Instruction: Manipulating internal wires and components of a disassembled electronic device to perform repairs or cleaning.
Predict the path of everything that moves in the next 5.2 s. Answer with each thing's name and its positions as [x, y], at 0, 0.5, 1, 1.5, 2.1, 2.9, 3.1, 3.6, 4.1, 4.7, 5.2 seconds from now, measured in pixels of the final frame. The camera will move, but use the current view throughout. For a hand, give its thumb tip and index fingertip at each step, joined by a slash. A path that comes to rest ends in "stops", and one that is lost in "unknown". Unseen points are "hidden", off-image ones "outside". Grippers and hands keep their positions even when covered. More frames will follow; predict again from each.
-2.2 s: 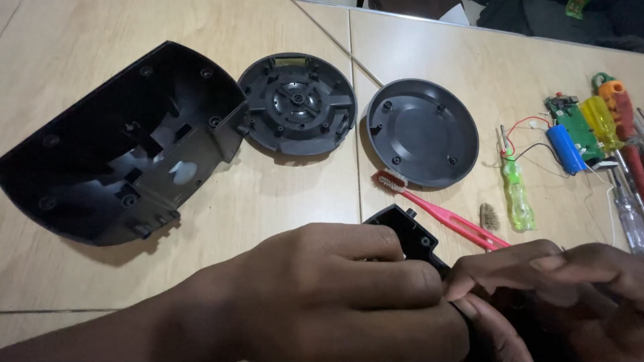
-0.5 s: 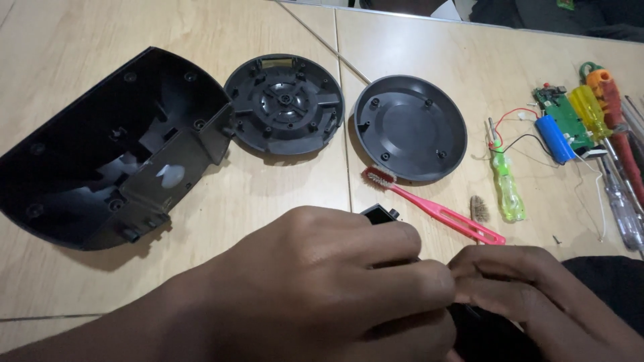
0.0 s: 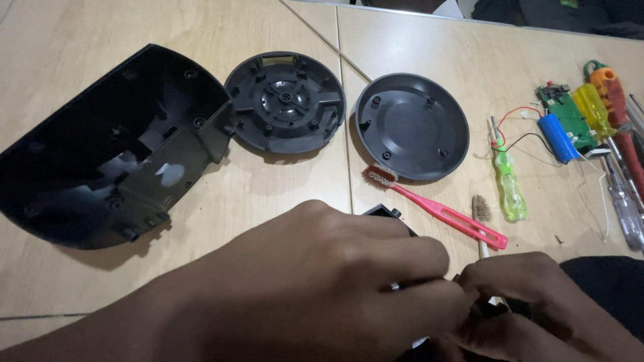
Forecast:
black housing half with speaker: [428, 337] [425, 329] [436, 315] [430, 328] [438, 289] stops
white speaker wire: hidden [422, 331] [441, 334] [436, 340] [437, 343] [432, 348] [431, 346] [427, 350] [430, 348] [436, 341] [430, 340]
left hand: [427, 307]/[417, 304] [442, 297]/[446, 287] [415, 277]/[429, 302] [433, 286]/[423, 298] [433, 321]/[401, 330] [422, 309]/[384, 329] [421, 311]/[380, 333] [429, 326]/[407, 328] [423, 309]/[419, 313] [427, 313]/[414, 316] [423, 295]/[406, 307]

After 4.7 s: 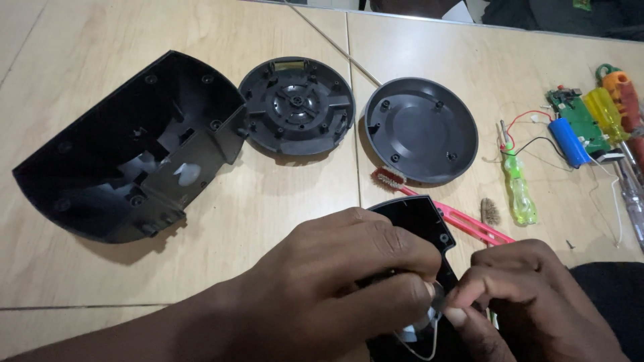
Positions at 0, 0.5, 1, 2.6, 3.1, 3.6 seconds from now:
black housing half with speaker: [441, 284] [437, 286] [436, 287] [443, 297] [447, 302] [454, 304]
white speaker wire: [436, 332] [430, 331] [427, 329] [436, 326] [451, 328] [454, 327]
left hand: [425, 298]/[413, 303] [422, 284]/[406, 296] [420, 278]/[418, 288] [426, 263]/[417, 287] [434, 266]/[433, 294] [433, 277]/[447, 296]
right hand: [456, 305]/[450, 302] [447, 300]/[442, 287] [442, 304]/[441, 296] unknown

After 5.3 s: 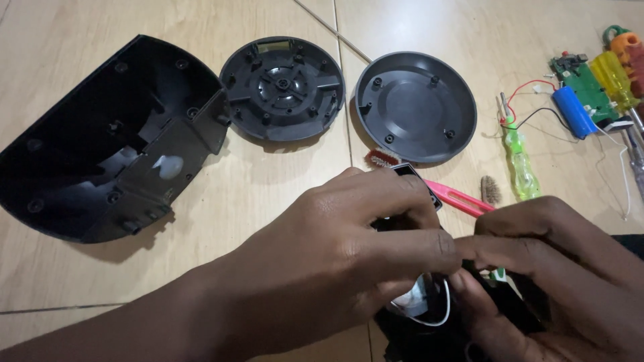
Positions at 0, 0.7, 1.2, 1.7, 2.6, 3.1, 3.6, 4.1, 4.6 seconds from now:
black housing half with speaker: [441, 285] [444, 291] [452, 297] [453, 294] [446, 286] [444, 288] [450, 289] [456, 295] [453, 305]
white speaker wire: [448, 302] [451, 312] [449, 316] [464, 305] [456, 297] [458, 293] [446, 285] [460, 295] [448, 308]
left hand: [425, 254]/[450, 270] [417, 260]/[420, 276] [418, 278]/[452, 282] [442, 277]/[441, 277] [440, 254]/[472, 260] [437, 249]/[433, 256] [420, 272]/[405, 278] [421, 259]/[463, 275] [456, 277]/[474, 274]

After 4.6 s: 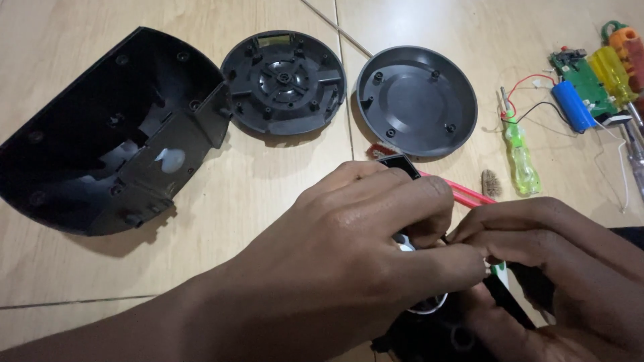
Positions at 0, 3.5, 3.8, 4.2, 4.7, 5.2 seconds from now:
black housing half with speaker: [448, 297] [440, 278] stops
small black tape strip: hidden [436, 247] [468, 238] [473, 217] [489, 195] [453, 181]
white speaker wire: [443, 300] [496, 253] [473, 270] [450, 286] stops
left hand: [451, 268]/[469, 265] [420, 268]/[421, 265] [457, 255]/[445, 250] [463, 257]/[464, 224] [508, 204]/[508, 195] [428, 185]/[427, 188]

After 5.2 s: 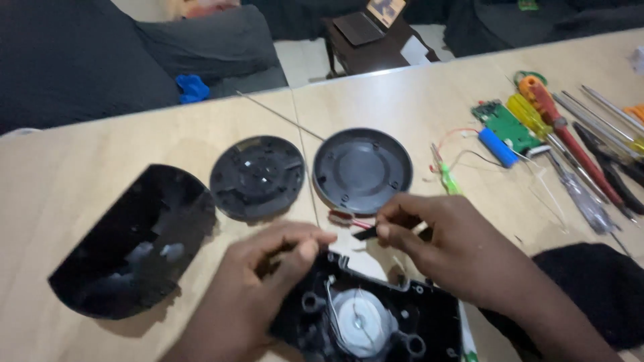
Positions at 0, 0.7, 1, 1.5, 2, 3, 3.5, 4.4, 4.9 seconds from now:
small black tape strip: [366, 233] [295, 240] [286, 237] [288, 236] [289, 234] [289, 246] [280, 234] [277, 238] [282, 232]
left hand: [316, 245]/[334, 244] [274, 246]/[283, 227] [278, 248]/[282, 237] [288, 249]/[279, 242] [284, 248]/[287, 248] [283, 253]/[285, 247] [271, 248]/[276, 238] [263, 234]/[280, 232] [271, 235]/[278, 236]
right hand: [377, 228]/[376, 238] [301, 228]/[312, 255] [290, 222]/[301, 244] [298, 224]/[302, 238] [312, 215]/[307, 224] [311, 256]/[304, 245] [300, 245]/[288, 234] [301, 235]/[292, 235] [303, 243]/[290, 220]

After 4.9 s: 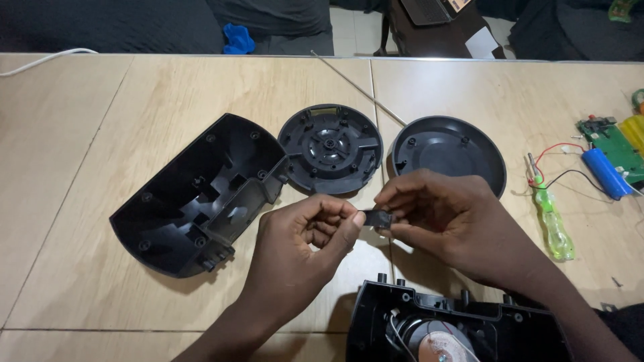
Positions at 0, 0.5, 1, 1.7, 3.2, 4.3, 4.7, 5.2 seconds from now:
black housing half with speaker: [451, 326] [451, 326] [451, 326] [451, 326] outside outside [462, 355] [457, 354]
small black tape strip: [376, 218] [379, 213] [457, 171] [455, 170] [449, 171] stops
pink toothbrush: [511, 280] [511, 280] [511, 280] [511, 280] [469, 235] [474, 254] stops
left hand: [362, 219]/[363, 220] [373, 227]/[371, 239] [384, 241]/[381, 243] [382, 241]/[380, 246] outside/[461, 334] outside/[444, 334] outside/[457, 345] outside
right hand: [388, 233]/[378, 205] [403, 217]/[387, 203] [456, 173]/[457, 173] [442, 176]/[449, 171] [468, 251]/[473, 238] [494, 358]/[494, 331] [479, 345]/[479, 325] [489, 341]/[490, 351]

